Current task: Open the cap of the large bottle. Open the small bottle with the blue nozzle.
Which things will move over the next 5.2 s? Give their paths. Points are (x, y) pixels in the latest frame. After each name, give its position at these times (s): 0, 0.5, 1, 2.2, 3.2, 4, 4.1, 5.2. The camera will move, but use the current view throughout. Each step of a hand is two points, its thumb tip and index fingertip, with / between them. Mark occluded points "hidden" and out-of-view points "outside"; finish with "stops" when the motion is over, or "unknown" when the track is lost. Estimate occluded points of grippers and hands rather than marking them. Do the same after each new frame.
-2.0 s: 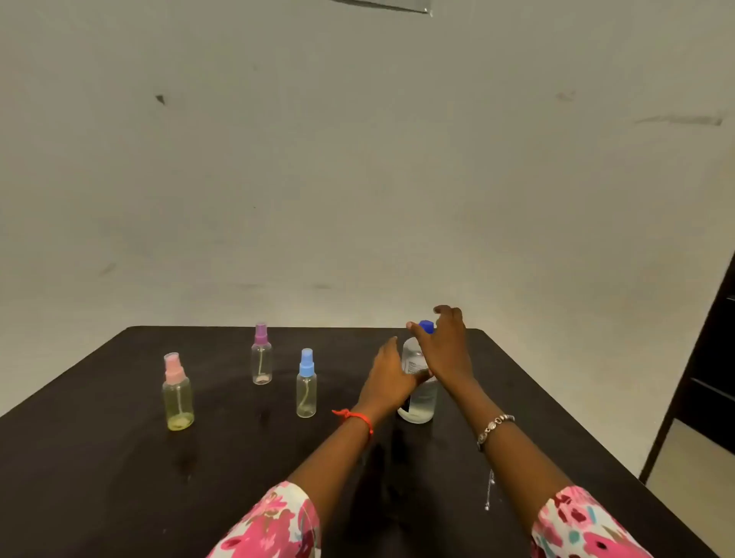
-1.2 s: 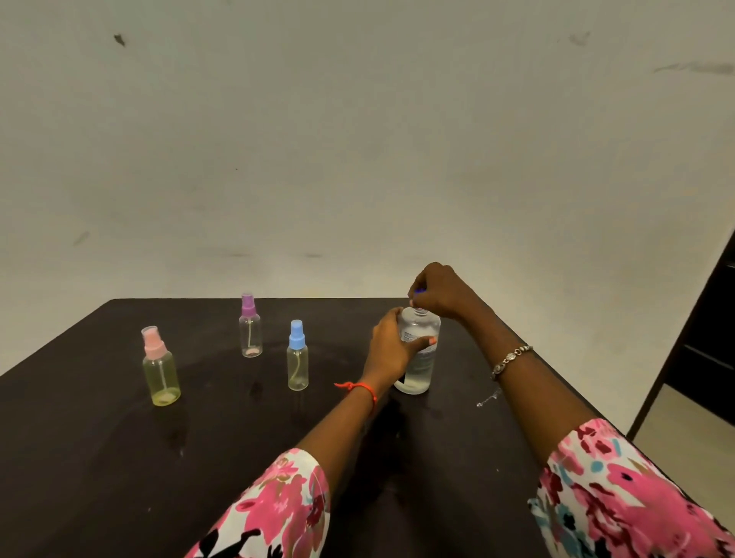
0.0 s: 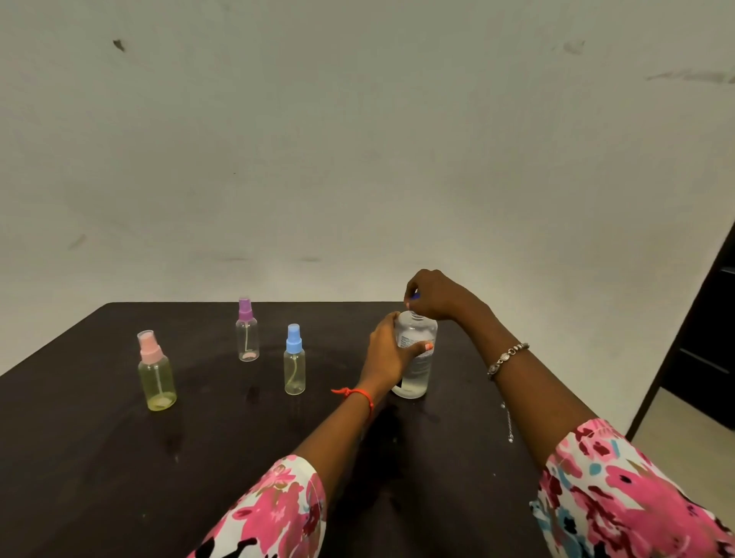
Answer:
dark blue screw cap: (415, 295) (447, 358) (440, 402) (440, 414) stops
slim yellowish small bottle: (295, 374) (295, 374) (295, 374) (300, 370) (304, 370) (311, 376) (311, 377) (306, 379)
light blue spray nozzle: (294, 338) (294, 338) (294, 338) (300, 336) (305, 334) (315, 339) (313, 340) (308, 338)
left hand: (429, 340)/(412, 317) (425, 359)/(383, 317) (370, 384)/(353, 365) (296, 362)/(299, 357) (312, 364)/(305, 349) (323, 367)/(309, 351) (322, 367)/(308, 352) (317, 371)/(303, 354)
right hand: (411, 303)/(415, 304) (444, 372)/(446, 362) (426, 414)/(447, 395) (284, 349)/(301, 347) (299, 344)/(300, 340) (304, 346)/(309, 339) (300, 346)/(305, 334) (296, 347)/(312, 335)

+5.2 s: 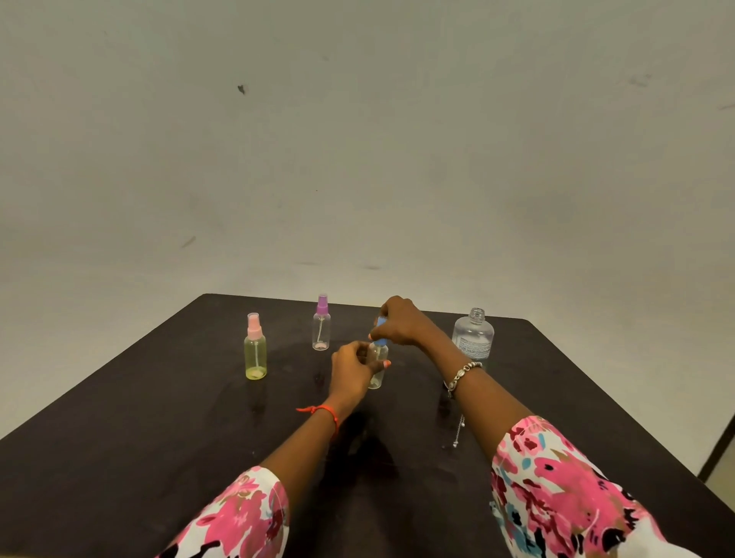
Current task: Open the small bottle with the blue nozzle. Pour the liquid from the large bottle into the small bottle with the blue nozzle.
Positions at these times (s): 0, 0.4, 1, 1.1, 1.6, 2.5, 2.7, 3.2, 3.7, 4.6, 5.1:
large clear bottle: (472, 345) (472, 345) (472, 345) (472, 345) (472, 345) (472, 345) (472, 345) (470, 350) (449, 315) (434, 313) (433, 312)
slim yellowish small bottle: (376, 367) (374, 368) (364, 369) (358, 368) (358, 365) (367, 368) (373, 370) (370, 364) (371, 345) stops
light blue spray nozzle: (381, 330) (380, 335) (397, 315) (410, 306) (412, 371) (404, 397) stops
left hand: (387, 359)/(374, 345) (386, 360)/(372, 346) (375, 366)/(361, 350) (367, 365)/(354, 351) (369, 360)/(356, 350) (379, 361)/(366, 353) (384, 363)/(370, 354) (382, 358)/(371, 348) (382, 340)/(371, 325) (385, 337)/(373, 318) (383, 338)/(369, 318)
right hand: (371, 337)/(383, 329) (367, 335)/(371, 327) (391, 311)/(394, 316) (406, 303)/(406, 308) (403, 379)/(409, 375) (437, 345)/(434, 360) (456, 337)/(459, 345) (442, 342)/(476, 334) (421, 334)/(440, 292) (411, 335)/(414, 288) (412, 333)/(412, 286)

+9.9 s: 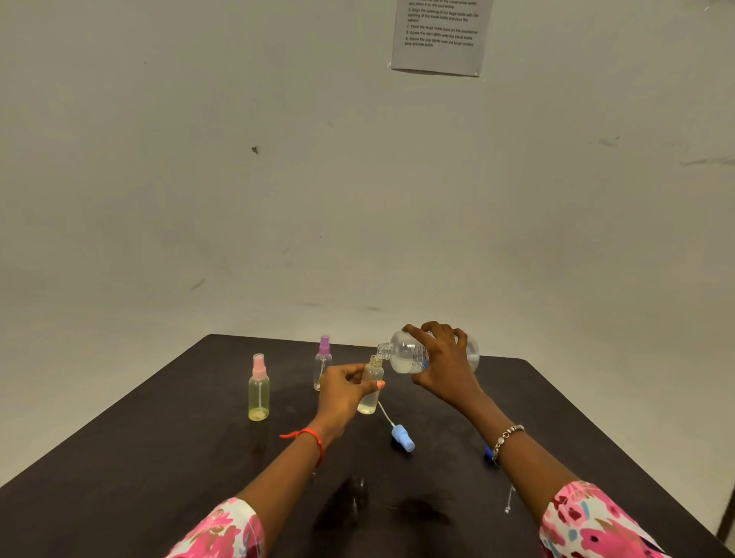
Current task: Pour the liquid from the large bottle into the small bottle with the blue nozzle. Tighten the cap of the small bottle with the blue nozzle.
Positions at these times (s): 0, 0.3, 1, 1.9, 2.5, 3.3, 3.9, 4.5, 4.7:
large clear bottle: (428, 352) (428, 352) (427, 352) (426, 352) (423, 355) (437, 379) (439, 386) stops
light blue spray nozzle: (403, 438) (403, 438) (403, 438) (403, 438) (403, 438) (403, 438) (403, 438) (409, 376) (415, 321)
right hand: (410, 372)/(407, 327) (409, 372)/(407, 329) (410, 372)/(405, 328) (409, 372)/(404, 328) (405, 376)/(403, 330) (417, 379)/(440, 362) (424, 356)/(455, 344) (405, 378)/(405, 381) (412, 320)/(414, 324)

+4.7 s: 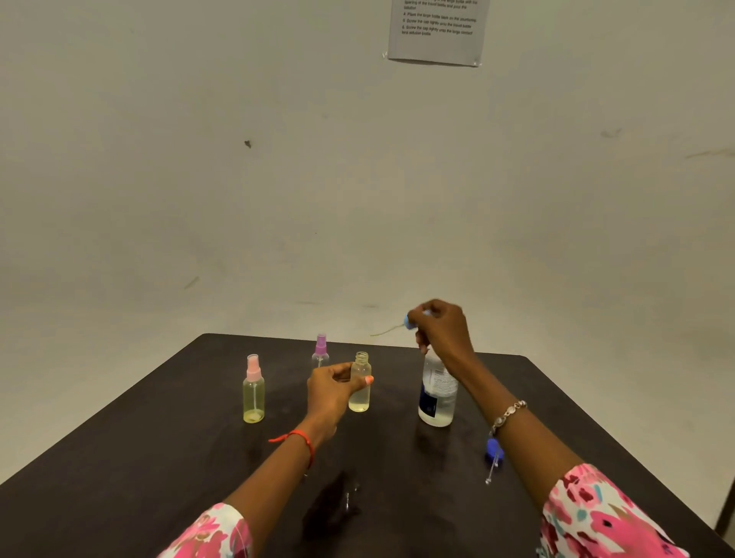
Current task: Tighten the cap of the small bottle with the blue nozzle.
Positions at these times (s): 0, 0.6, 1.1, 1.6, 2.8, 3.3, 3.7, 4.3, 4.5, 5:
slim yellowish small bottle: (361, 384) (363, 384) (365, 381) (363, 383) (367, 383) (365, 379) (362, 379) (365, 385) (373, 388) (367, 408)
light blue spray nozzle: (413, 320) (395, 304) (374, 339) (370, 344) (371, 341) (368, 338) (367, 339) (370, 347) (376, 354) (368, 374)
left hand: (369, 378)/(357, 363) (374, 379)/(361, 361) (375, 375)/(364, 357) (374, 376)/(365, 358) (377, 373)/(369, 359) (375, 370)/(367, 355) (374, 370)/(366, 355) (376, 377)/(370, 363) (372, 390)/(349, 363) (346, 395)/(326, 378)
right hand: (411, 319)/(412, 323) (388, 307)/(391, 315) (371, 348)/(371, 342) (367, 349)/(368, 346) (357, 352)/(368, 345) (363, 349)/(361, 336) (358, 350)/(364, 351) (356, 354)/(383, 356) (359, 364)/(384, 363) (351, 386)/(378, 381)

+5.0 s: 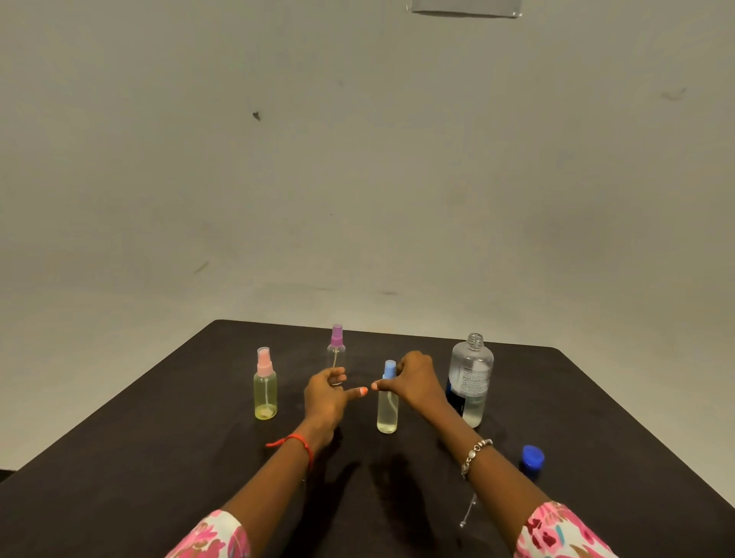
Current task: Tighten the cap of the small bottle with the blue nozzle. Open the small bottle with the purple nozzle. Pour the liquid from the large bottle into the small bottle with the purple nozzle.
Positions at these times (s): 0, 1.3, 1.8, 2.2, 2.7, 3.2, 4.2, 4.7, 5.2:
small clear bottle: (335, 360) (348, 356) (344, 391) (352, 400) (357, 406) (336, 405) (348, 401) stops
purple spray nozzle: (336, 335) (358, 316) (356, 337) (370, 346) (375, 362) (419, 351) (422, 470) (423, 480) (421, 466)
left hand: (364, 393)/(342, 373) (362, 349)/(346, 330) (360, 379)/(353, 357) (367, 387)/(359, 365) (374, 395)/(365, 370) (354, 399)/(345, 376) (361, 396)/(349, 376) stops
right hand: (369, 383)/(400, 380) (339, 327)/(359, 330) (341, 355)/(337, 330) (347, 356)/(353, 345) (359, 360)/(370, 359) (412, 360)/(397, 352) (413, 426)/(417, 410) (398, 485)/(404, 451) (402, 468)/(411, 455)

